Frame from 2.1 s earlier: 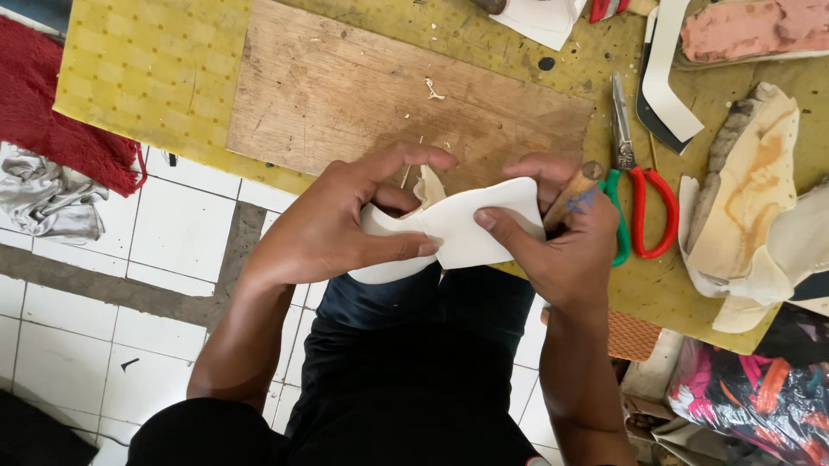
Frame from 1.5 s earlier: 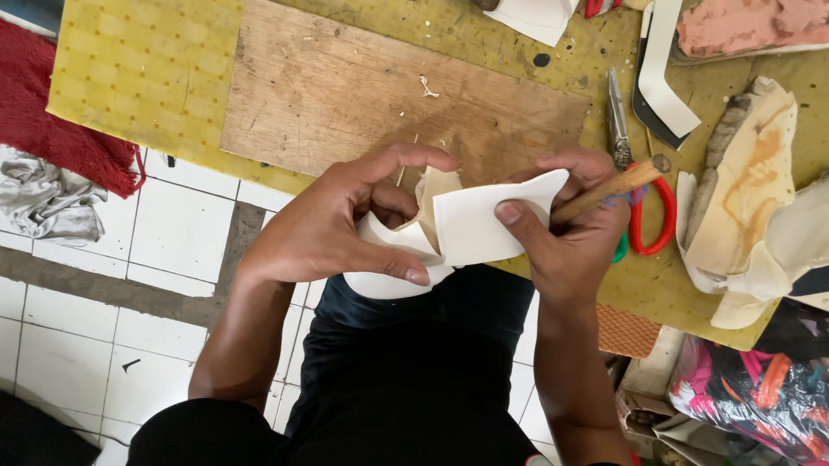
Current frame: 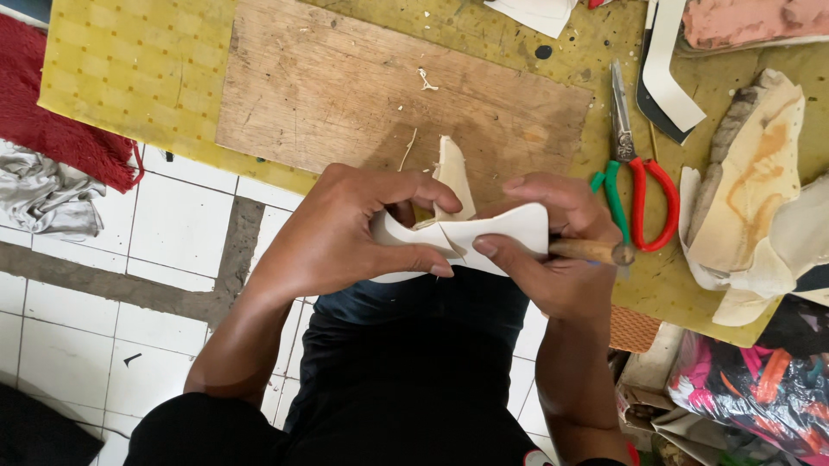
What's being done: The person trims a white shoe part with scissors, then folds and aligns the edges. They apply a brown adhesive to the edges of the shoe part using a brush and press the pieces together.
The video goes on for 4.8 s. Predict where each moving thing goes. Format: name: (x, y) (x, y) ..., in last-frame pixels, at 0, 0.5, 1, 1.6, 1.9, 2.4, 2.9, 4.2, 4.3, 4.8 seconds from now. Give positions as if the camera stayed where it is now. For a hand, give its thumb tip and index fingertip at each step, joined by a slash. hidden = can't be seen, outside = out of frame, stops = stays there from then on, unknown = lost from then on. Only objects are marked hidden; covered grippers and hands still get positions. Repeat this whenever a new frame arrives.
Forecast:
long curved white shoe part: (417, 230) (438, 217) (406, 158) (390, 133) (386, 151) (388, 138) (408, 129) (404, 112) stops
small white shoe panel: (495, 237) (484, 271) (566, 190) (510, 185) (518, 181) stops
wooden-handled glue brush: (578, 249) (536, 279) (610, 209) (538, 154) (478, 98) (460, 102) (512, 108) (542, 254) (539, 251) (539, 234)
red and green handled scissors: (627, 155) (627, 155) (627, 155) (627, 155) (627, 155) (627, 155) (627, 155) (485, 254) (482, 249) (479, 237)
left hand: (453, 275)/(455, 216) (456, 284)/(456, 210) (377, 184)/(384, 170) (391, 176)/(383, 159) (378, 191)/(373, 181) (377, 162)/(373, 140) (414, 164)/(404, 146) (433, 146)/(438, 150) (436, 145)/(436, 149) (443, 144)/(438, 149)
right hand: (476, 243)/(514, 192) (459, 279)/(471, 215) (541, 181)/(553, 180) (512, 157)/(513, 133) (431, 133)/(432, 76) (424, 125)/(443, 88) (492, 116)/(499, 73) (567, 287)/(463, 272) (560, 280)/(461, 264) (551, 262)/(458, 251)

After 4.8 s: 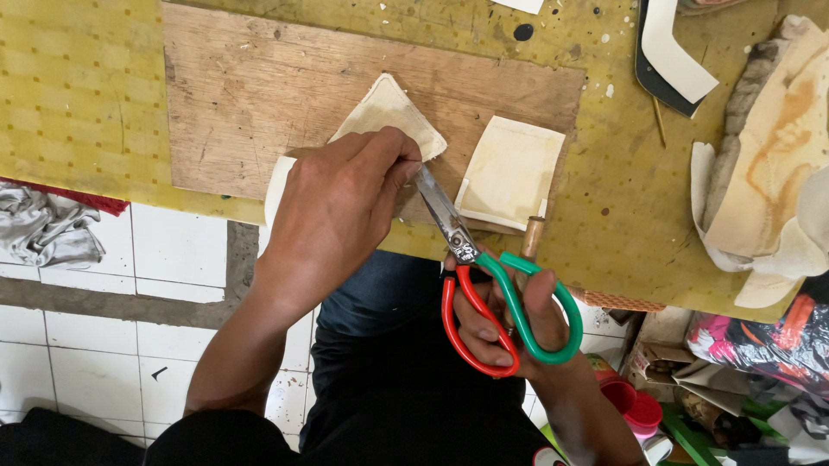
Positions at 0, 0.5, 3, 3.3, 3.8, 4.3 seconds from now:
long curved white shoe part: (363, 132) (361, 133) (334, 148) (337, 156) (338, 148) (330, 151)
wooden-handled glue brush: (530, 246) (521, 245) hidden (448, 179) (392, 198) (380, 199)
red and green handled scissors: (465, 252) (461, 252) (613, 170) stops
left hand: (410, 161)/(405, 167) (406, 164)/(398, 178) (352, 199)/(325, 160) (333, 195)/(324, 172) (335, 194)/(305, 171) (332, 193)/(303, 169)
right hand: (545, 279)/(445, 269) (523, 283)/(445, 270) unknown

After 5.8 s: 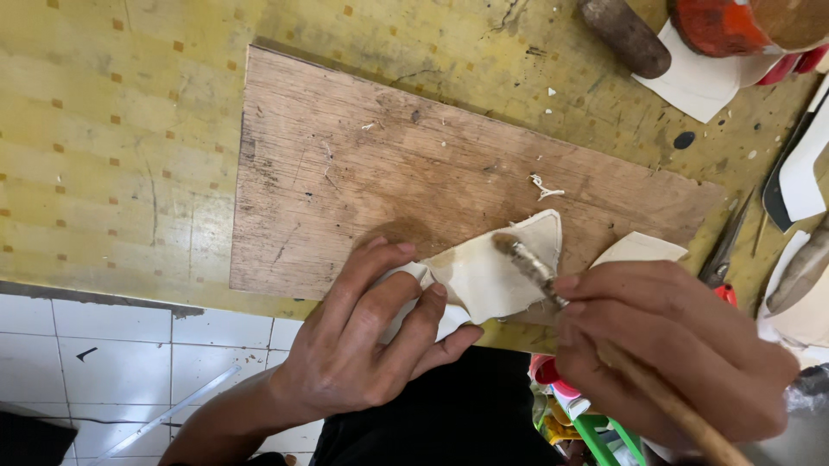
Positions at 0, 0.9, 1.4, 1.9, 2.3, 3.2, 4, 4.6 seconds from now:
long curved white shoe part: (469, 276) (468, 273) (479, 269) (467, 256) stops
wooden-handled glue brush: (619, 360) (804, 209) (790, 243) (772, 285) (643, 334) (617, 356) (626, 356) (656, 337)
left hand: (481, 331)/(434, 291) (473, 324)/(436, 291) (479, 314)/(477, 285) (469, 302)/(489, 255) (463, 301)/(485, 254) (463, 301)/(492, 246) stops
right hand: (552, 320)/(573, 315) (819, 224)/(803, 208) unknown

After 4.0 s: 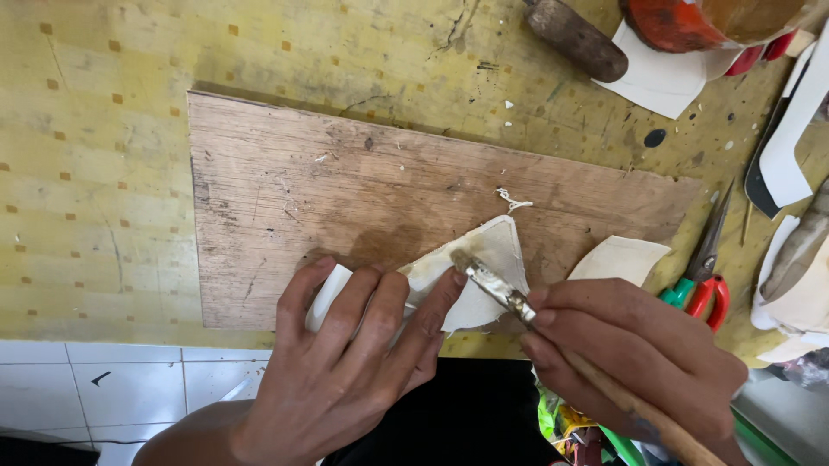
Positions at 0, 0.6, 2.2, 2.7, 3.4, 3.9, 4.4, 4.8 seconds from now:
long curved white shoe part: (431, 278) (431, 279) (421, 286) stops
wooden-handled glue brush: (596, 375) (621, 357) (738, 273) (737, 284) (735, 301) (693, 328) (690, 331) (694, 341)
left hand: (432, 321)/(458, 269) (430, 322)/(455, 270) (455, 352)/(459, 272) (536, 333)/(492, 235) (528, 324)/(504, 237) (524, 310)/(502, 238) (526, 312)/(500, 236) (526, 309)/(494, 243)
right hand: (541, 355)/(540, 308) (558, 320)/(572, 297) (710, 284)/(758, 266) unknown

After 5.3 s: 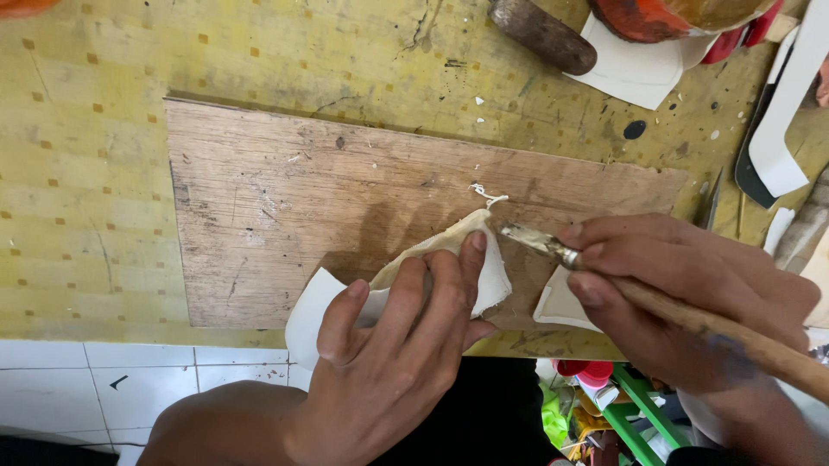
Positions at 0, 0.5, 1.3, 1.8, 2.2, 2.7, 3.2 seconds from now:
wooden-handled glue brush: (674, 311) (668, 326) (656, 319) (671, 294) (683, 274) (699, 248) (700, 218)
left hand: (499, 303)/(472, 227) (495, 309)/(475, 241) (486, 309)/(488, 244) (506, 340)/(504, 281) (498, 340)/(499, 272) (497, 339)/(488, 265) (498, 337)/(486, 265)
right hand: (566, 273)/(591, 257) (557, 288)/(576, 264) (556, 303)/(583, 265) unknown

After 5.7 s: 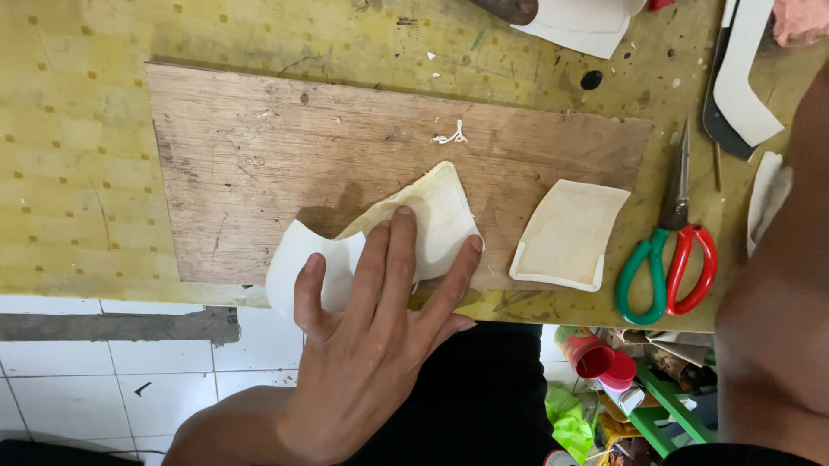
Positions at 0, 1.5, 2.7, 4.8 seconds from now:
long curved white shoe part: (376, 236) (374, 237) (377, 237) (409, 231)
wooden-handled glue brush: hidden (639, 142) (611, 165) (759, 142)
left hand: (473, 304)/(471, 236) (469, 295)/(470, 238) (424, 292)/(466, 254) (453, 343)/(456, 255)
right hand: (794, 10)/(720, 18) (523, 178)/(553, 151) (509, 203)/(518, 208) (755, 122)/(761, 95)

